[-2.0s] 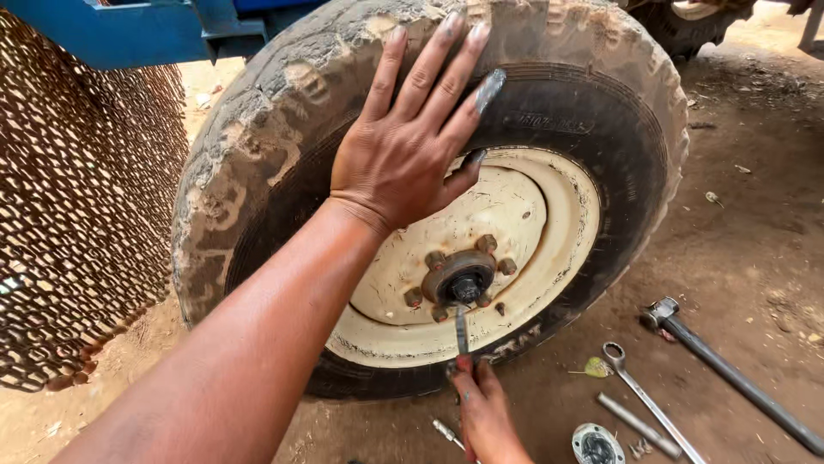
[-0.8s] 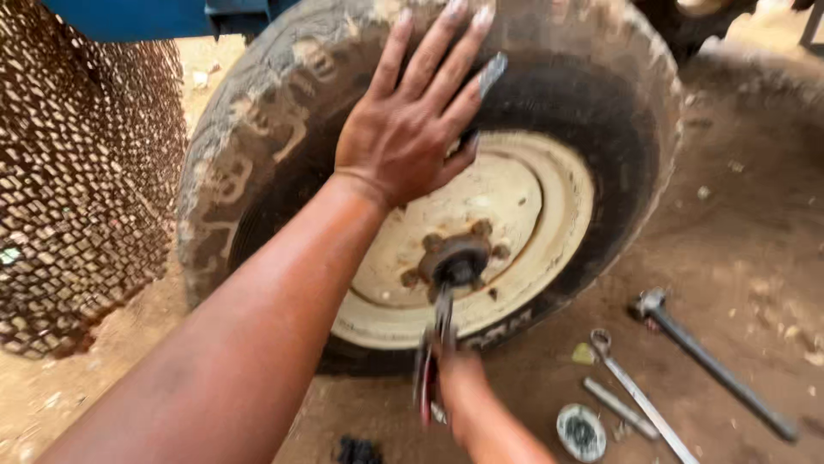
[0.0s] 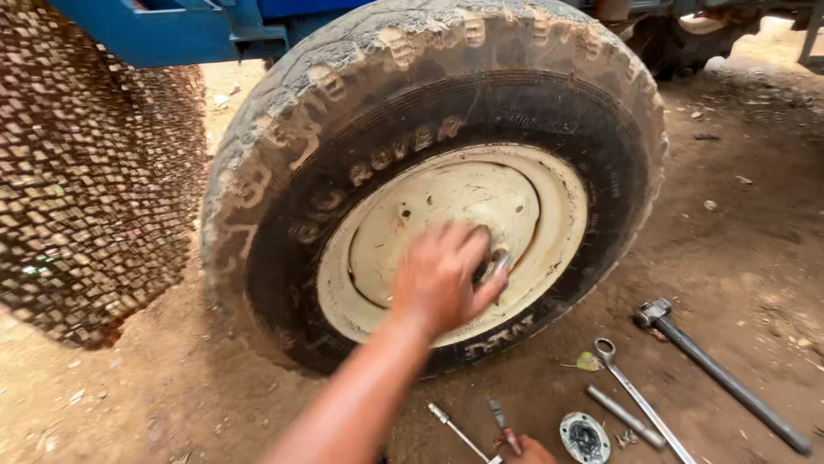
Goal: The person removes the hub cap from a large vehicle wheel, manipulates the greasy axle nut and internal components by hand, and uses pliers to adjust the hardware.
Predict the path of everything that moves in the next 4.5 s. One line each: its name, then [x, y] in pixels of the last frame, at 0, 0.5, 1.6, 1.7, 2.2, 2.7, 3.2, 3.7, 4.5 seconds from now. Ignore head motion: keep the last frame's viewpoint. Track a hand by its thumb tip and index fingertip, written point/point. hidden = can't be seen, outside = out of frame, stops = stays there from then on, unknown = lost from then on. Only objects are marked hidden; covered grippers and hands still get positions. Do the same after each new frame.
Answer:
red-handled pliers: [506, 432] [488, 318] [463, 316] [491, 321] [456, 318] [474, 316] [501, 327] [467, 346] [473, 339]
left hand: [497, 255]/[479, 226] [446, 296]/[437, 293] [441, 300]/[439, 295] [440, 300]/[438, 295] [441, 299]/[439, 296] [442, 307]/[446, 302] [451, 284]/[443, 291] [450, 295]/[439, 293] [449, 369]/[455, 388]
right hand: [491, 417]/[497, 417] [483, 331]/[487, 326] [468, 334]/[474, 326] [472, 331]/[478, 318] [460, 334]/[467, 323] [462, 329]/[467, 319] [488, 334]/[484, 334] [464, 362]/[461, 366] [470, 337]/[467, 357]

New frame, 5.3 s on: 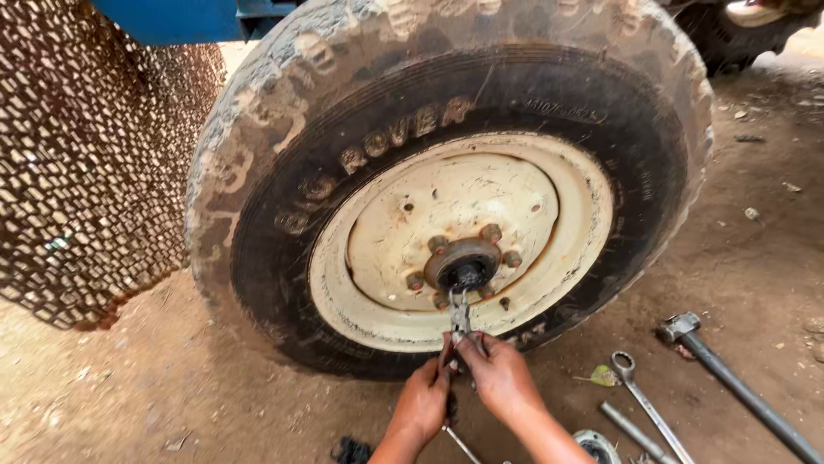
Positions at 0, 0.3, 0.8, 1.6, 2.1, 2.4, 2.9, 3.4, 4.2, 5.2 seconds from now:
red-handled pliers: [458, 338] [465, 333] [468, 333] [476, 343] [491, 349] [480, 393] [467, 444] hidden hidden hidden
short steel rod: [637, 434] [637, 434] [637, 434] [637, 434] [637, 434] [637, 434] [637, 434] [637, 434] [637, 434] [484, 304]
left hand: [449, 366]/[453, 369] [459, 358]/[470, 368] [461, 354]/[473, 352] [447, 345]/[425, 327] [459, 298]/[448, 293] [464, 291]/[448, 292] [467, 288]/[445, 301] [463, 287]/[446, 295] [457, 294]/[442, 301] [421, 284]/[443, 286]
right hand: [461, 339]/[453, 347] [461, 334]/[464, 345] [461, 334]/[454, 331] [464, 347]/[462, 349] [483, 353]/[484, 350] [478, 410]/[483, 408] [458, 453]/[459, 447] outside [631, 427]/[645, 420] [487, 325]/[493, 316]

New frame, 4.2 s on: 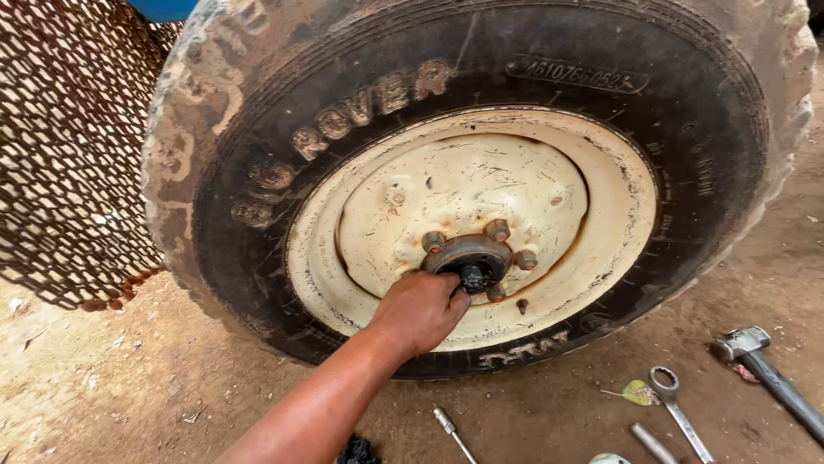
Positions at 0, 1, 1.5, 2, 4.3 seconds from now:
short steel rod: [655, 446] [487, 313] [489, 320] [649, 410] outside
left hand: [466, 295]/[451, 300] [431, 278]/[457, 282] [446, 274]/[463, 281] [468, 297]/[453, 285] [457, 57]/[420, 5]
right hand: [670, 450]/[688, 443] [497, 331]/[507, 320] [500, 349]/[509, 339] [656, 434]/[676, 419] [478, 285]/[469, 282]

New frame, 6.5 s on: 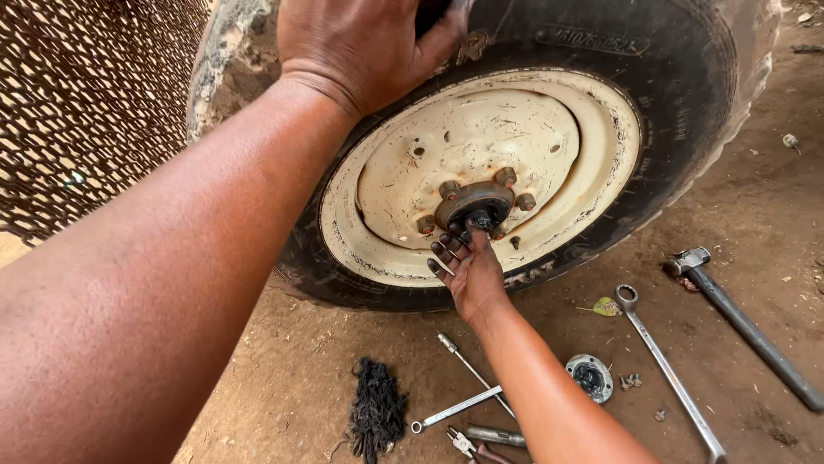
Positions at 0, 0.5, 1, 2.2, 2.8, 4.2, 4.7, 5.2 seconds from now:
right hand: [474, 227]/[457, 231] [475, 228]/[452, 231] [469, 231]/[453, 242] [461, 231]/[449, 249] [465, 239]/[452, 235] [467, 214]/[455, 220] [464, 217]/[455, 220] [471, 197]/[459, 201]

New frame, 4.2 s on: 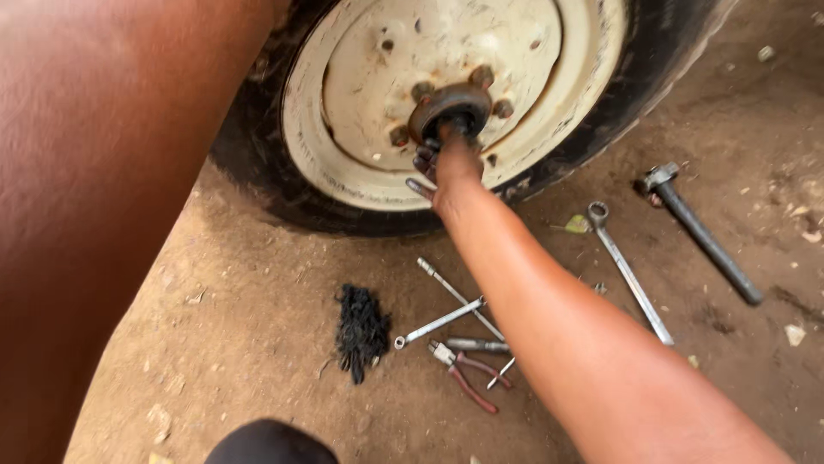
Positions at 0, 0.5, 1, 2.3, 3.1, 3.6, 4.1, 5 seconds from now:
right hand: [443, 133]/[431, 141] [440, 137]/[430, 141] [447, 115]/[435, 122] [479, 148]/[465, 158] [459, 155]/[453, 129] [456, 158]/[454, 128] [457, 147]/[456, 124] [463, 153]/[457, 140]

